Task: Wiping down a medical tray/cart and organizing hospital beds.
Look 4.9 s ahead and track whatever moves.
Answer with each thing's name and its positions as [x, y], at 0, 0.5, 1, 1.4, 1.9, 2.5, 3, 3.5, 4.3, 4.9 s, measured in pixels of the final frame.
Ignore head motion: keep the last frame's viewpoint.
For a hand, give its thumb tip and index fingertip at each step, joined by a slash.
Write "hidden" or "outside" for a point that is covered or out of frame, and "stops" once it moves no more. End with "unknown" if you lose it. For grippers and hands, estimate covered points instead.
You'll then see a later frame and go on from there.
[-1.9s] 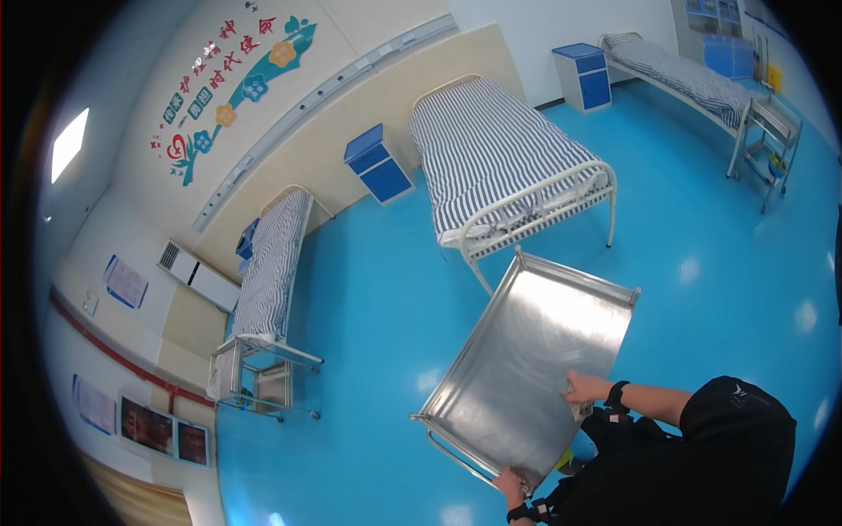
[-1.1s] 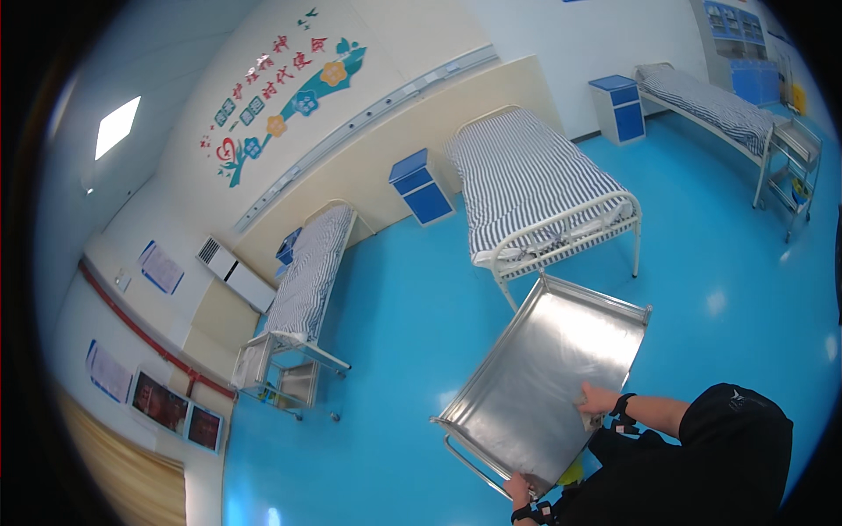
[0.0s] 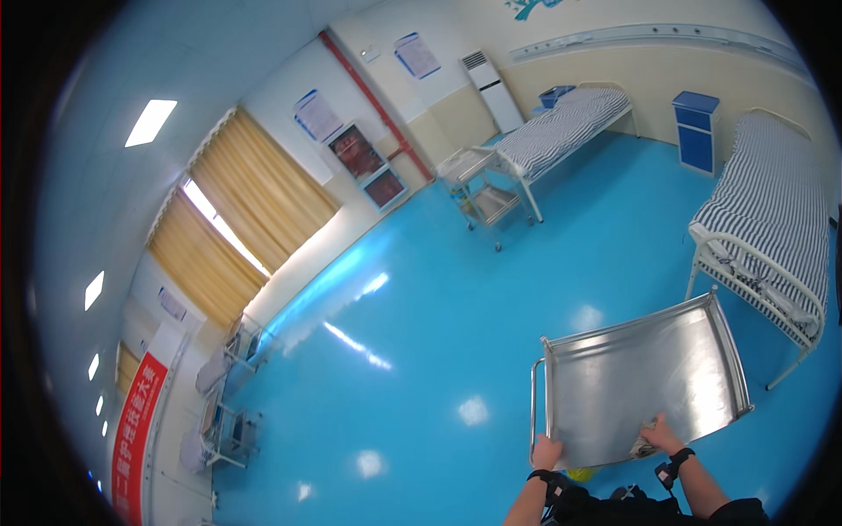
stainless steel medical cart: [642, 385] [643, 388] [648, 390] [650, 395] [660, 392] [643, 395] [640, 396] [645, 394] [647, 395] [641, 400]
gray wiping cloth: [643, 444] [654, 441] [661, 440] [666, 441] [671, 442] [645, 446] stops
left hand: [559, 438]/[545, 435] [569, 442]/[556, 442] [574, 448]/[559, 445] [580, 454]/[565, 454] [588, 449]/[575, 446] [560, 453]/[558, 453] [560, 461]/[558, 454] [562, 457]/[563, 453] [566, 463]/[568, 458] [564, 464]/[559, 460]
right hand: [644, 431]/[658, 416] [653, 429]/[666, 412] [659, 428]/[672, 410] [665, 429]/[676, 412] [669, 429]/[681, 413] [643, 436]/[658, 426] stops

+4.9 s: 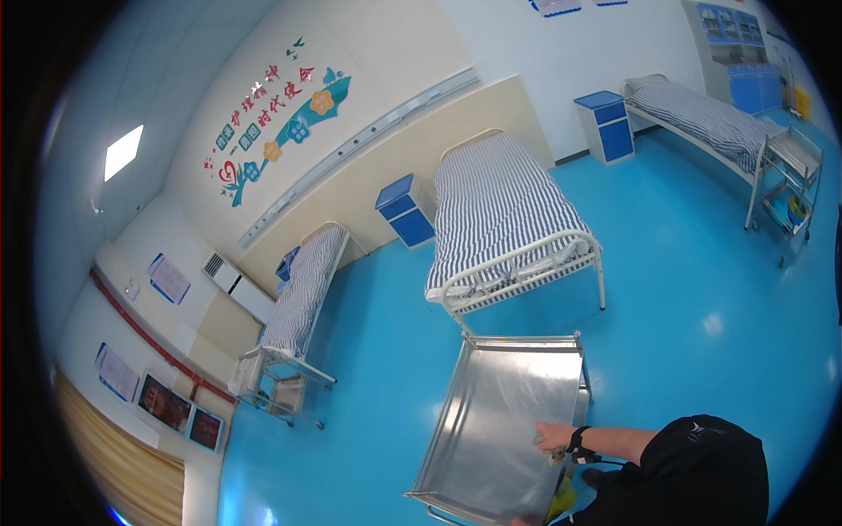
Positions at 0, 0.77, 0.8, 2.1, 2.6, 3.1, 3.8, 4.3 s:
stainless steel medical cart: [504, 431] [505, 453] [501, 456] [505, 463] stops
gray wiping cloth: [550, 448] [545, 482] [541, 485] [542, 497] [544, 497] stops
left hand: [513, 516]/[509, 517] outside outside outside outside outside outside outside
right hand: [539, 444]/[541, 427] [539, 475]/[540, 458] [533, 478]/[535, 461] [533, 494]/[540, 475] [534, 494]/[539, 473] [535, 492]/[543, 473] [534, 496]/[539, 476] [534, 492]/[543, 469]

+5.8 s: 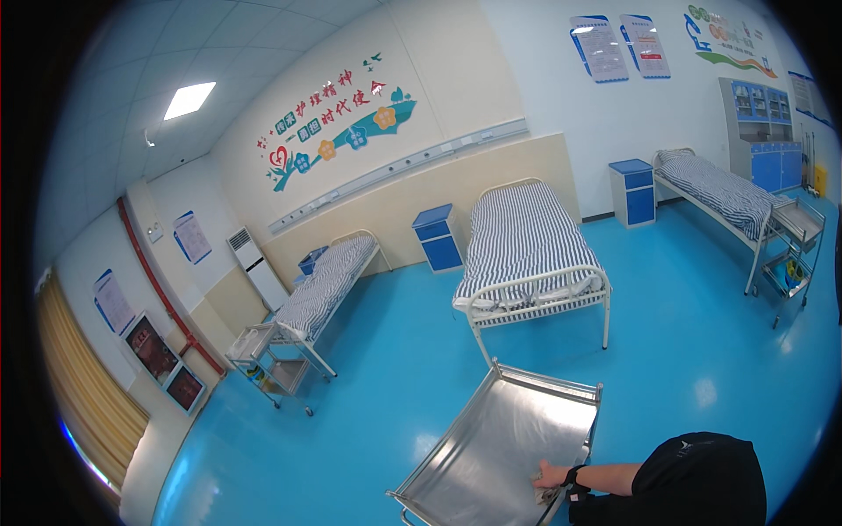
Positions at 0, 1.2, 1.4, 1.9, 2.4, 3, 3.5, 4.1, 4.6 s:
stainless steel medical cart: [508, 452] [506, 454] [502, 448] [480, 433] [464, 428] [470, 437] [475, 443] [462, 443] [467, 442]
gray wiping cloth: [543, 490] [546, 490] [540, 484] [513, 466] [499, 458] [479, 514] [472, 493] [589, 459] [622, 479]
left hand: outside outside outside [453, 518]/[440, 521] [443, 515]/[422, 514] outside outside [463, 519]/[443, 522] [457, 523]/[443, 525]
right hand: [532, 483]/[542, 466] [536, 482]/[544, 467] [534, 476]/[542, 460] [507, 458]/[518, 446] [491, 451]/[501, 441] [475, 516]/[462, 506] [463, 489]/[461, 475] [580, 454]/[584, 438] [615, 475]/[626, 458]

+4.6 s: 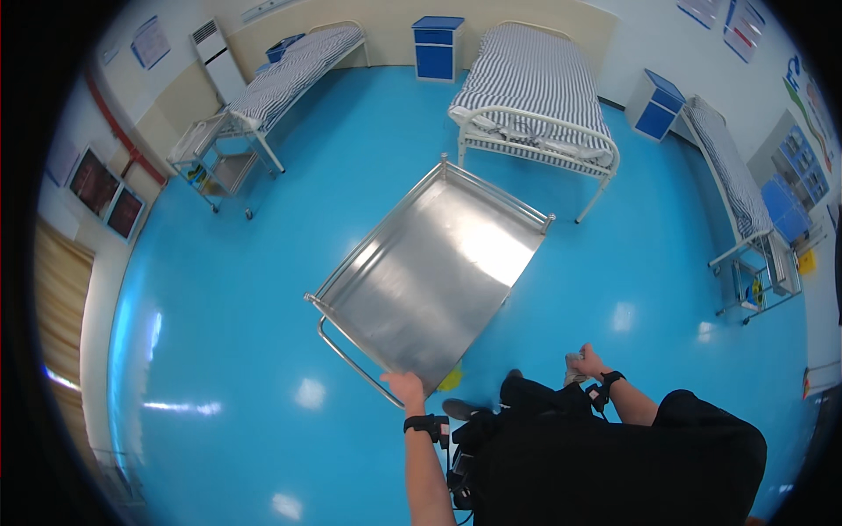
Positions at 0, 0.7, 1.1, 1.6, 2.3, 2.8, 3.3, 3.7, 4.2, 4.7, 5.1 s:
stainless steel medical cart: [432, 274] [426, 278] [427, 279] [429, 279] [427, 286] [426, 282] [427, 281] [423, 288] stops
gray wiping cloth: [574, 370] [575, 375] [585, 377] [588, 378] [592, 367] [588, 366] [591, 367] [582, 347] [631, 271] [826, 311] [788, 264]
left hand: [405, 372]/[389, 371] [394, 385]/[376, 381] [391, 385]/[375, 380] [390, 385]/[378, 383] [391, 391]/[377, 389] [393, 390]/[379, 387] [396, 391]/[382, 387] [392, 398]/[379, 396] [398, 406]/[389, 400] [389, 402]/[388, 406] [394, 402]/[395, 406]
right hand: [570, 363]/[582, 349] [570, 367]/[579, 353] [580, 368]/[590, 356] [583, 369]/[593, 358] [590, 358]/[600, 348] [586, 357]/[595, 346] [587, 357]/[597, 347] [579, 338]/[587, 326] [637, 257]/[652, 244] [827, 310]/[840, 312] [804, 261]/[821, 263]

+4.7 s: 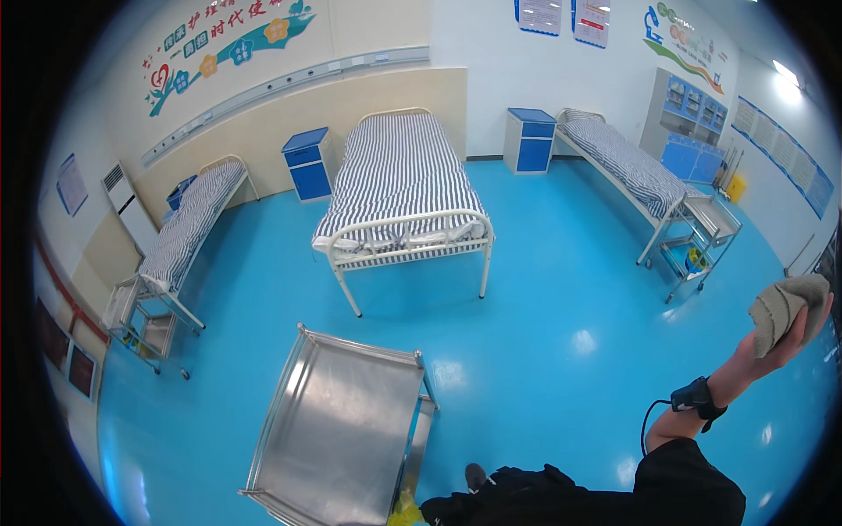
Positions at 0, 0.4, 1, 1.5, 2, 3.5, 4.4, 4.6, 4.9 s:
gray wiping cloth: [785, 310] [702, 283] [693, 293] [683, 292] [693, 300] [690, 306] [602, 288] [457, 287] [428, 368]
right hand: [785, 306]/[808, 299] [727, 271]/[756, 246] [719, 280]/[751, 253] [706, 279]/[740, 248] [721, 288]/[756, 262] [718, 300]/[754, 266] [615, 274]/[637, 245] [451, 278]/[458, 250] [414, 355]/[415, 334]

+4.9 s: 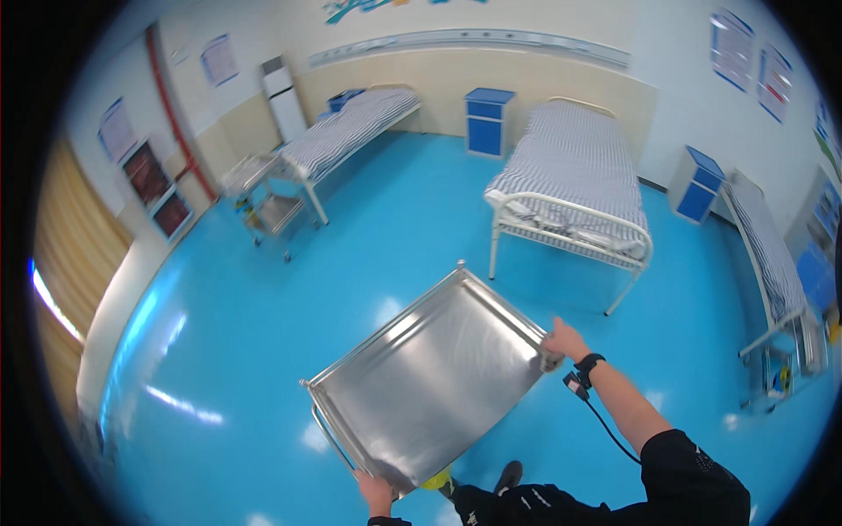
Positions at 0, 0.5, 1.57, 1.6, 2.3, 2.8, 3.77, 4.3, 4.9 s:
stainless steel medical cart: [429, 377] [440, 383] [545, 320] [543, 315] [554, 274] [559, 259] stops
gray wiping cloth: [550, 355] [574, 385] [617, 391] [615, 386] [625, 344] [623, 332] [632, 327] [640, 324] [638, 322]
left hand: [375, 475]/[360, 467] [374, 477]/[363, 470] [425, 357]/[420, 349] [431, 350]/[424, 343] [463, 289]/[458, 284] [470, 268]/[465, 267] [470, 268]/[466, 266] [477, 267]/[471, 262] [476, 262]/[469, 260]
right hand: [545, 337]/[553, 318] [571, 368]/[575, 366] [620, 377]/[630, 374] [623, 375]/[633, 372] [629, 330]/[639, 331] [633, 322]/[639, 323] [640, 313]/[646, 316] [647, 310]/[652, 313] [648, 307]/[653, 309]

